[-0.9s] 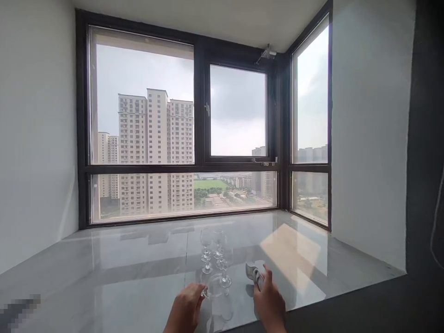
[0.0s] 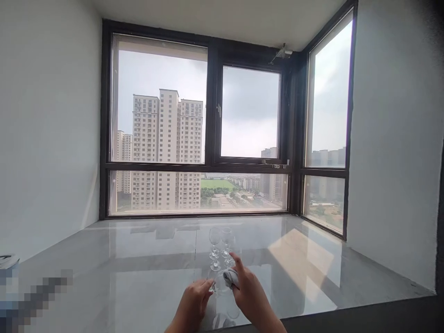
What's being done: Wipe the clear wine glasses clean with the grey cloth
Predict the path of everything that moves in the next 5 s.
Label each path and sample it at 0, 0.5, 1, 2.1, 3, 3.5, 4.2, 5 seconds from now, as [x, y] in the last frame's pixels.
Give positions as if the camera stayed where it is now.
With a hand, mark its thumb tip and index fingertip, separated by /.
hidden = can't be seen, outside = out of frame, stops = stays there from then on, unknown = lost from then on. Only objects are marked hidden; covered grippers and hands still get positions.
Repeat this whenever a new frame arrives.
grey cloth: [231, 277] [231, 273] [218, 274] [261, 260] stops
clear wine glass: [219, 285] [218, 278] [210, 272] [212, 274] [218, 270] [170, 256] [165, 244] [168, 242]
left hand: [208, 292]/[217, 286] [209, 286]/[214, 288] [204, 276]/[206, 283] [211, 281]/[209, 291] [215, 281]/[216, 285] [168, 265]/[168, 271] [163, 255]/[164, 258] [186, 267]/[188, 267]
right hand: [240, 286]/[229, 254] [231, 281]/[227, 256] [216, 275]/[224, 259] [264, 263]/[268, 254] stops

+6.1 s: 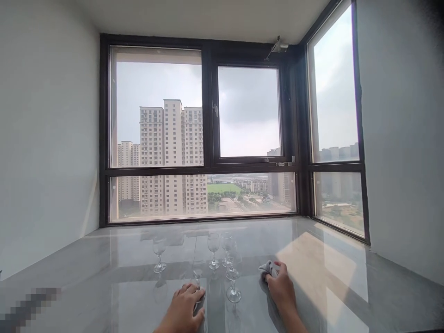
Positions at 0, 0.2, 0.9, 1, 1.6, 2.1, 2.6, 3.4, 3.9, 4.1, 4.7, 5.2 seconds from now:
clear wine glass: [198, 277] [172, 281] [156, 265] [155, 263] [155, 260] stops
clear wine glass: [213, 249] [213, 249] [213, 249] [213, 249] [213, 249] [213, 249] [213, 249] [209, 253] [155, 288] [141, 285] [139, 274] [139, 274]
left hand: [203, 312]/[208, 290] [176, 311]/[181, 291] [157, 290]/[162, 275] [158, 287]/[163, 274] [160, 283]/[164, 271] [157, 281]/[160, 273] [154, 281]/[155, 288] [211, 283]/[216, 271] [152, 325]/[162, 307] [140, 318]/[149, 303] [161, 316]/[165, 316] [240, 312]/[240, 287]

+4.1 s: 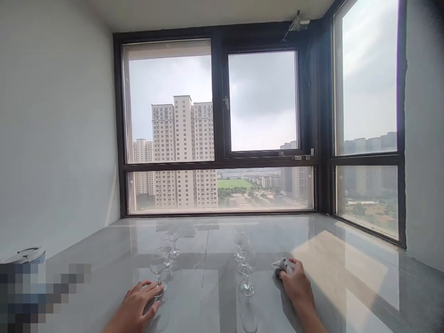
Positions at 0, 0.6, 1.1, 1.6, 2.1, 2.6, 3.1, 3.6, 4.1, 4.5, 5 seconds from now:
clear wine glass: [158, 273] [156, 262] stops
clear wine glass: [246, 269] [246, 269] [246, 275] [208, 259] [196, 243] [193, 241] stops
clear wine glass: [243, 254] [243, 254] [243, 254] [243, 254] [243, 254] [243, 254] [241, 254] [206, 257] [190, 255] stops
left hand: [158, 302]/[166, 289] [177, 302]/[181, 302] [253, 306]/[253, 282] [213, 288]/[214, 272] [201, 265]/[200, 254] [200, 267]/[199, 258] [250, 287]/[250, 268] [208, 299]/[213, 278] [193, 285]/[194, 269] [210, 284]/[214, 278] [248, 266]/[244, 254]

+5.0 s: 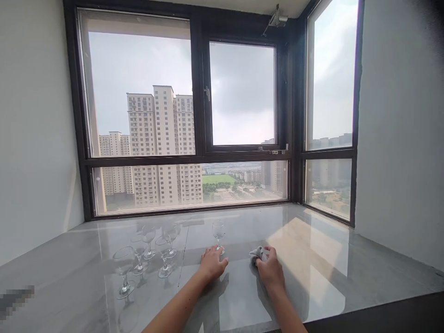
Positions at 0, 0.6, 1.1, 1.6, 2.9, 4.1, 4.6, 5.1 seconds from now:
grey cloth: [259, 254] [258, 254] [259, 255] [258, 255] [233, 254] [215, 251] [217, 250] [221, 248]
clear wine glass: [219, 237] [218, 238] [195, 267] [161, 277] [206, 247] [205, 245] [196, 244] [196, 243]
left hand: [226, 259]/[223, 248] [225, 262]/[223, 249] [196, 297]/[205, 287] [168, 291]/[161, 309] [200, 259]/[202, 255] [203, 255]/[202, 256] [192, 254]/[195, 254] [195, 256]/[197, 251]
right hand: [259, 258]/[264, 248] [260, 257]/[264, 248] [259, 257]/[264, 249] [258, 257]/[264, 249] [233, 258]/[233, 245] [213, 254]/[222, 237] [216, 252]/[225, 236] [218, 249]/[231, 235]

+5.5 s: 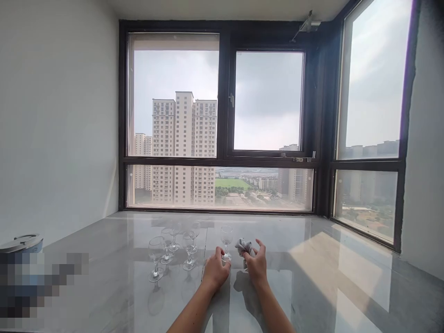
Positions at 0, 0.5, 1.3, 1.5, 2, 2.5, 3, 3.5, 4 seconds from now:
clear wine glass: [189, 251] [189, 251] [189, 251] [189, 243] [200, 242] [224, 247] [227, 247] [230, 248] [232, 250]
left hand: [226, 261]/[225, 253] [235, 263]/[237, 257] [200, 240]/[187, 233] [197, 238]/[176, 236] [205, 249]/[199, 240] [226, 254]/[219, 238] [227, 254]/[220, 240] [227, 256]/[221, 243] [230, 260]/[227, 249]
right hand: [243, 249]/[255, 239] [246, 246]/[258, 239] [247, 246]/[259, 240] [248, 246]/[260, 241] [249, 246]/[260, 240] [245, 249]/[254, 239] [240, 254]/[242, 240] [244, 250]/[246, 239] [247, 247]/[252, 239]

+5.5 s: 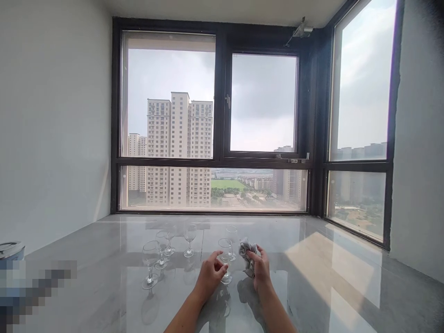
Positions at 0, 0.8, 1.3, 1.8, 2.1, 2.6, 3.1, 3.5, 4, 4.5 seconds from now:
grey cloth: [248, 254] [248, 254] [251, 254] [252, 254] [253, 254] [258, 255] [252, 261] [266, 260] stops
clear wine glass: [189, 239] [189, 239] [189, 239] [190, 238] [192, 239] [231, 258] [236, 261] [240, 263] [232, 268] [229, 261]
clear wine glass: [226, 258] [232, 253] [234, 253] [234, 253] [234, 253] hidden hidden hidden hidden hidden
left hand: [227, 264]/[225, 252] [231, 286]/[236, 265] [224, 264]/[228, 264] [192, 249]/[183, 239] [192, 248]/[192, 243] [227, 267]/[232, 254] [226, 269]/[232, 256] [231, 277]/[234, 281] [234, 268]/[231, 277] [237, 270]/[235, 274]
right hand: [247, 249]/[255, 244] [248, 249]/[255, 244] [251, 248]/[259, 245] [253, 250]/[260, 246] [253, 249]/[260, 246] [257, 252]/[266, 250] [254, 259]/[257, 249] [264, 256]/[276, 258] stops

